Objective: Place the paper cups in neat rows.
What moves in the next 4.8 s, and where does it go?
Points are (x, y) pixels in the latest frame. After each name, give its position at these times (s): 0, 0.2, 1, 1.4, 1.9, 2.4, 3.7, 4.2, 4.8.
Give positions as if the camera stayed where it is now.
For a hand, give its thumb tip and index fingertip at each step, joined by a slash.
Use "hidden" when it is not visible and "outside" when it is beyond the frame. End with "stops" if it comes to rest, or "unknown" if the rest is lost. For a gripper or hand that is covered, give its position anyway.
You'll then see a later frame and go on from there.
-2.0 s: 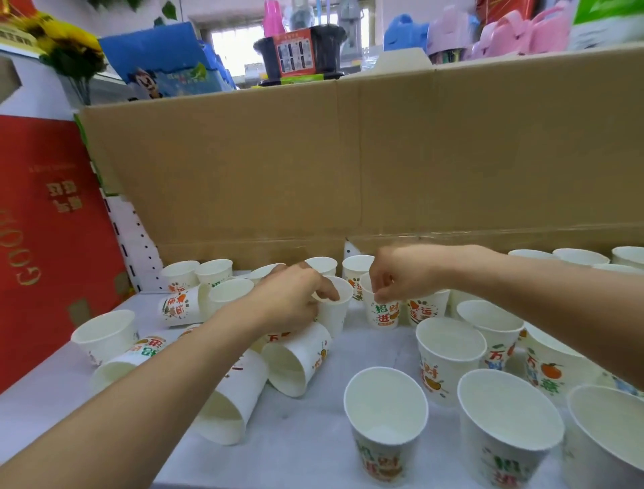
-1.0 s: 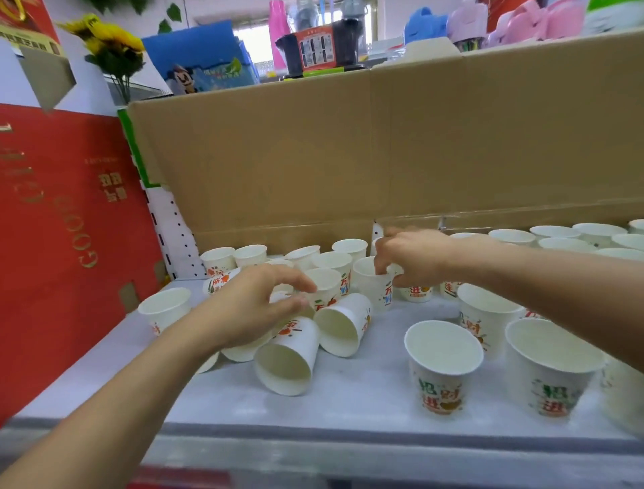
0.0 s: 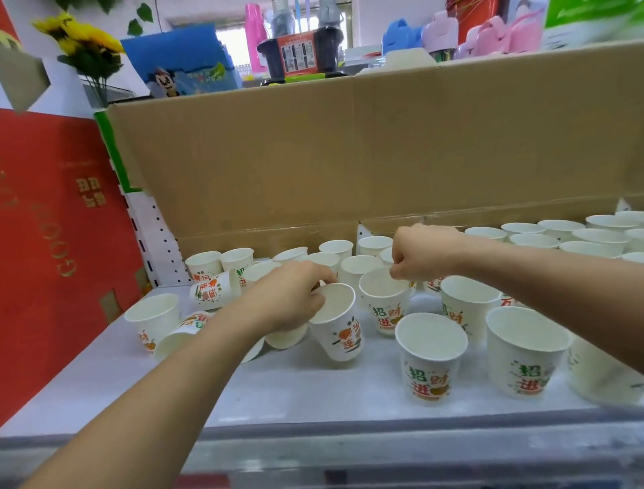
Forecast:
white paper cup with green and red characters: (183, 338) (183, 338) (183, 338) (180, 352) (218, 366) (195, 369) (202, 366) stops
white paper cup with green and red characters: (286, 335) (286, 335) (286, 335) (281, 331) (311, 348) (340, 344) stops
white paper cup with orange print: (337, 323) (352, 326) (368, 320) stops
white paper cup with green and red characters: (385, 300) (400, 301) hidden hidden hidden (412, 300) stops
white paper cup with orange print: (215, 289) (215, 289) (215, 289) (215, 289) (215, 289) (215, 289) (215, 289) (202, 293) (224, 272)
white paper cup with green and red characters: (291, 256) (291, 256) (291, 256) (291, 256) (291, 256) (291, 256) (291, 256) (245, 270) (254, 255)
left hand: (320, 289)/(337, 285) (336, 296)/(348, 289) (203, 325)/(211, 305) (161, 331)/(176, 325) (208, 326)/(222, 324) (194, 326)/(203, 329) (200, 276)/(204, 245) (211, 285)/(216, 281) (203, 270)/(204, 268)
right hand: (396, 266)/(415, 266) (403, 264)/(422, 263) (280, 303)/(267, 291) (279, 296)/(266, 302) (305, 309)/(286, 320) (299, 286)/(270, 304) (268, 239)/(256, 253) (250, 256)/(243, 268) (269, 237)/(272, 236)

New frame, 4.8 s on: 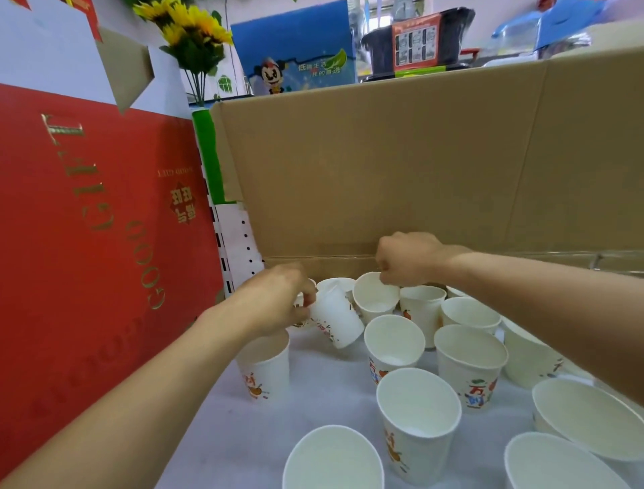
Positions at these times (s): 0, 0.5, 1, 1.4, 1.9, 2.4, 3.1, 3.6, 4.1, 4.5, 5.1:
white paper cup with orange print: (336, 316) (332, 332) (326, 342) (328, 342) (326, 389) stops
white paper cup with orange and blue print: (393, 345) (393, 345) (393, 345) (383, 350) (416, 366) stops
white paper cup with green and red characters: (337, 287) (337, 287) (337, 287) (337, 287) (337, 287) (337, 287) (342, 300) stops
white paper cup with green and red characters: (375, 296) (377, 303) (377, 303) (379, 309) (380, 316) (381, 322) (380, 305) (382, 300) (388, 301) stops
white paper cup with orange and blue print: (423, 313) (426, 318) (420, 320) (422, 324) (422, 324) (422, 324) (422, 324) (426, 304) (437, 302) (432, 303) (438, 300)
left hand: (310, 311)/(311, 308) (319, 318)/(316, 315) (334, 330)/(335, 314) (330, 325)/(331, 315) (339, 347)/(318, 366) (318, 279)/(320, 279) (334, 293)/(339, 288) (369, 289)/(376, 273) (384, 295)/(390, 294) (383, 297)/(389, 296) (367, 272)/(369, 258)
right hand: (387, 271)/(395, 272) (401, 295)/(423, 297) (413, 298)/(415, 304) (360, 329)/(348, 323) (387, 333)/(394, 343) (380, 278)/(380, 286) (385, 294)/(388, 296) (410, 277)/(417, 277) (451, 298)/(448, 298) (452, 287)/(438, 295) (410, 298)/(408, 291)

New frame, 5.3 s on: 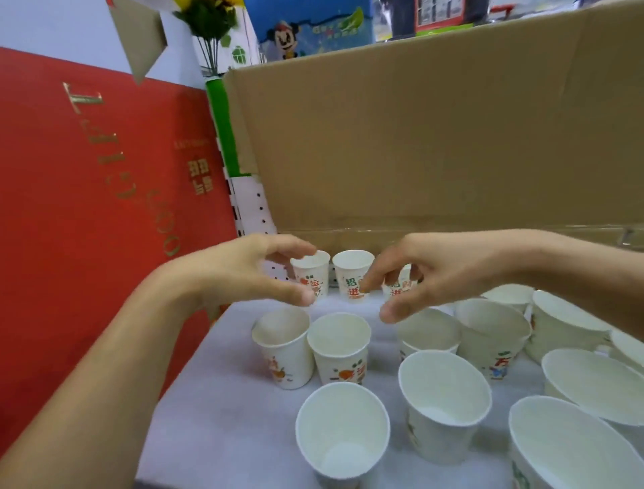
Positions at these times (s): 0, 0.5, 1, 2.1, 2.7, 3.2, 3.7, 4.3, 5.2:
white paper cup with green and red characters: (343, 436) (343, 436) (343, 436) (343, 436) (343, 436) (343, 436) (343, 436) (296, 344) (292, 335)
white paper cup with green and red characters: (444, 405) (444, 405) (444, 405) (444, 405) (444, 405) (444, 405) (444, 405) (358, 354) (340, 342)
white paper cup with green and red characters: (284, 347) (297, 310) (301, 300) (306, 300) stops
white paper cup with orange print: (340, 348) (359, 315) (345, 303) (353, 300) stops
white paper cup with orange and blue print: (428, 333) (428, 333) (428, 333) (426, 331) (407, 303) (406, 307) (405, 297) stops
white paper cup with orange and blue print: (492, 338) (492, 338) (492, 338) (478, 331) (462, 312) (457, 310) (455, 291) stops
left hand: (317, 301)/(320, 254) (320, 309)/(299, 287) (322, 297)/(298, 258) (431, 359)/(461, 302) (416, 315)/(427, 261) (425, 290)/(426, 260) outside/(381, 389) (311, 353)/(300, 286) (306, 351)/(288, 282)
right hand: (376, 314)/(358, 294) (332, 301)/(345, 279) (323, 283)/(346, 272) (481, 343)/(442, 297) (447, 314)/(446, 270) (438, 287)/(446, 259) (448, 454)/(403, 357) (312, 326)/(372, 324) (320, 326)/(365, 319)

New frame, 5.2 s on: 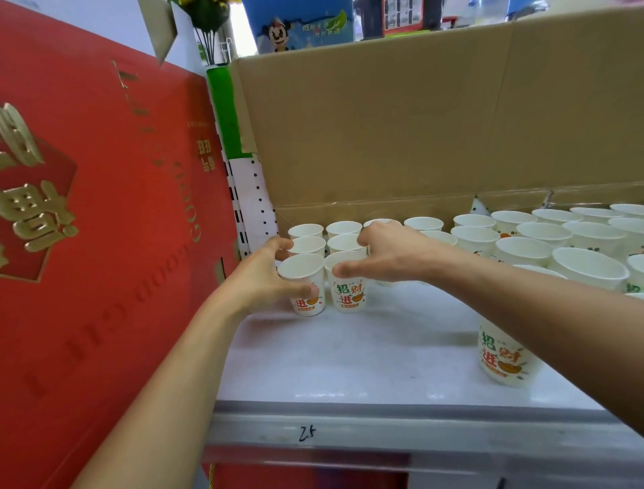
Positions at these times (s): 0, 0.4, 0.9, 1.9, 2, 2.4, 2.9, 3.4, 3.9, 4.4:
white paper cup with green and red characters: (304, 284) (301, 281) (298, 271) stops
white paper cup with green and red characters: (347, 281) (348, 280) (362, 277) stops
white paper cup with green and red characters: (511, 350) (511, 350) (511, 350) (399, 286) (399, 285) (400, 283) (402, 270) stops
white paper cup with orange print: (535, 292) (535, 292) (535, 292) (452, 283) (452, 281) (454, 281) (456, 271) stops
white paper cup with green and red characters: outside outside outside outside outside outside outside (461, 320) (300, 320) (293, 312)
white paper cup with green and red characters: hidden hidden outside outside outside outside outside outside (375, 338) (352, 316)
left hand: (319, 292)/(296, 242) (314, 292)/(293, 249) (547, 351)/(544, 312) (424, 271)/(420, 260) (414, 274)/(412, 261) (414, 270)/(416, 260) outside (534, 337)/(459, 261) (327, 330)/(295, 269) (315, 335)/(287, 278)
right hand: (332, 267)/(366, 262) (340, 275)/(352, 248) (548, 287)/(532, 279) (446, 268)/(445, 269) (454, 274)/(450, 268) (462, 270)/(442, 256) outside outside (357, 339)/(360, 280) (334, 333)/(363, 279)

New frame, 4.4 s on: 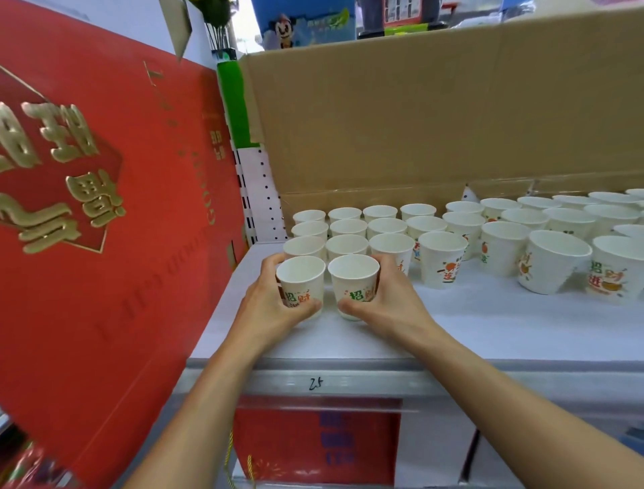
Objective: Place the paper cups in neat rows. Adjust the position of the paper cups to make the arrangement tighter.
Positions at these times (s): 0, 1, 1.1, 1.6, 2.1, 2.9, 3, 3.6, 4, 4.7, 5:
white paper cup with green and red characters: (552, 261) (555, 260) (556, 262) (413, 290) (404, 289) (403, 288) (400, 288) (379, 294) stops
white paper cup with green and red characters: (354, 285) (371, 290) stops
white paper cup with green and red characters: (617, 268) (612, 265) (599, 264) (473, 292) (459, 288) (458, 284) (457, 284) (439, 289) stops
white paper cup with orange and blue print: (503, 247) (503, 247) (503, 247) (503, 247) (503, 247) (503, 247) (503, 247) (501, 245) (593, 301) (589, 306) (589, 306)
white paper cup with orange and blue print: (464, 232) (464, 232) (464, 232) (464, 232) (464, 232) (464, 232) (464, 232) (464, 232) (474, 231) (488, 232) (495, 262)
left hand: (321, 305)/(296, 256) (543, 251)/(558, 237) (551, 253)/(560, 251) (426, 283)/(435, 276) (414, 294)/(424, 268) (455, 281)/(412, 240) (444, 280)/(415, 241) (505, 219)/(490, 205) (488, 205)/(482, 212) (502, 213)/(499, 217) (498, 191)/(494, 197)
right hand: (338, 303)/(362, 257) (621, 255)/(616, 244) (623, 259)/(618, 261) (506, 283)/(495, 283) (485, 290)/(473, 278) (460, 291)/(472, 229) (458, 290)/(473, 228) (524, 238)/(527, 242) (613, 242)/(607, 248) (503, 197)/(508, 206) (498, 196)/(513, 204)

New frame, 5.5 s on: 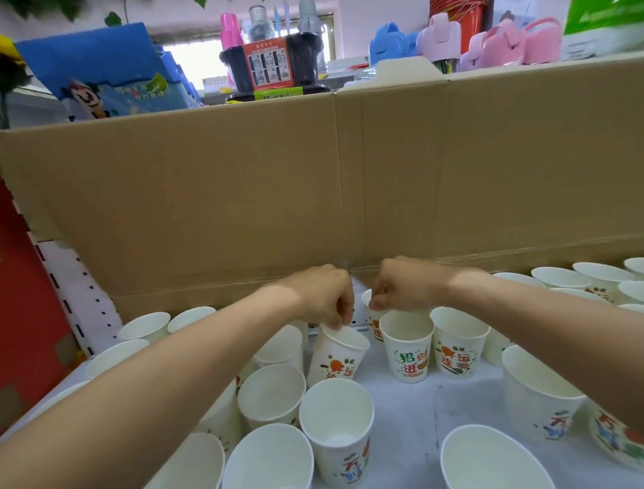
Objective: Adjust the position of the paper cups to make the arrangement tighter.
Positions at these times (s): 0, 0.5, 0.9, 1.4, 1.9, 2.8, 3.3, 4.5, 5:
white paper cup with orange and blue print: (338, 431) (338, 431) (338, 431) (338, 431) (338, 431) (336, 370) (333, 364) (339, 360) (346, 382)
white paper cup with orange print: (337, 356) (325, 350) (344, 331) (335, 324) (333, 327) (342, 317) stops
white paper cup with green and red characters: (406, 345) (406, 345) (406, 345) (406, 345) (406, 345) (400, 358) (393, 355) (392, 354) (400, 370)
left hand: (341, 323)/(348, 321) (370, 326)/(348, 317) (342, 319)/(348, 319) (338, 322)/(344, 312) (353, 312)/(347, 299) (341, 380)/(344, 330) (352, 331)/(347, 311) (343, 356)/(342, 349) (392, 377)/(391, 351)
right hand: (369, 302)/(388, 307) (370, 305)/(391, 308) (373, 312)/(384, 311) (366, 311)/(369, 311) (374, 298)/(374, 304) (385, 350)/(385, 299) (374, 344)/(382, 298) (374, 340)/(379, 294) (420, 344)/(406, 316)

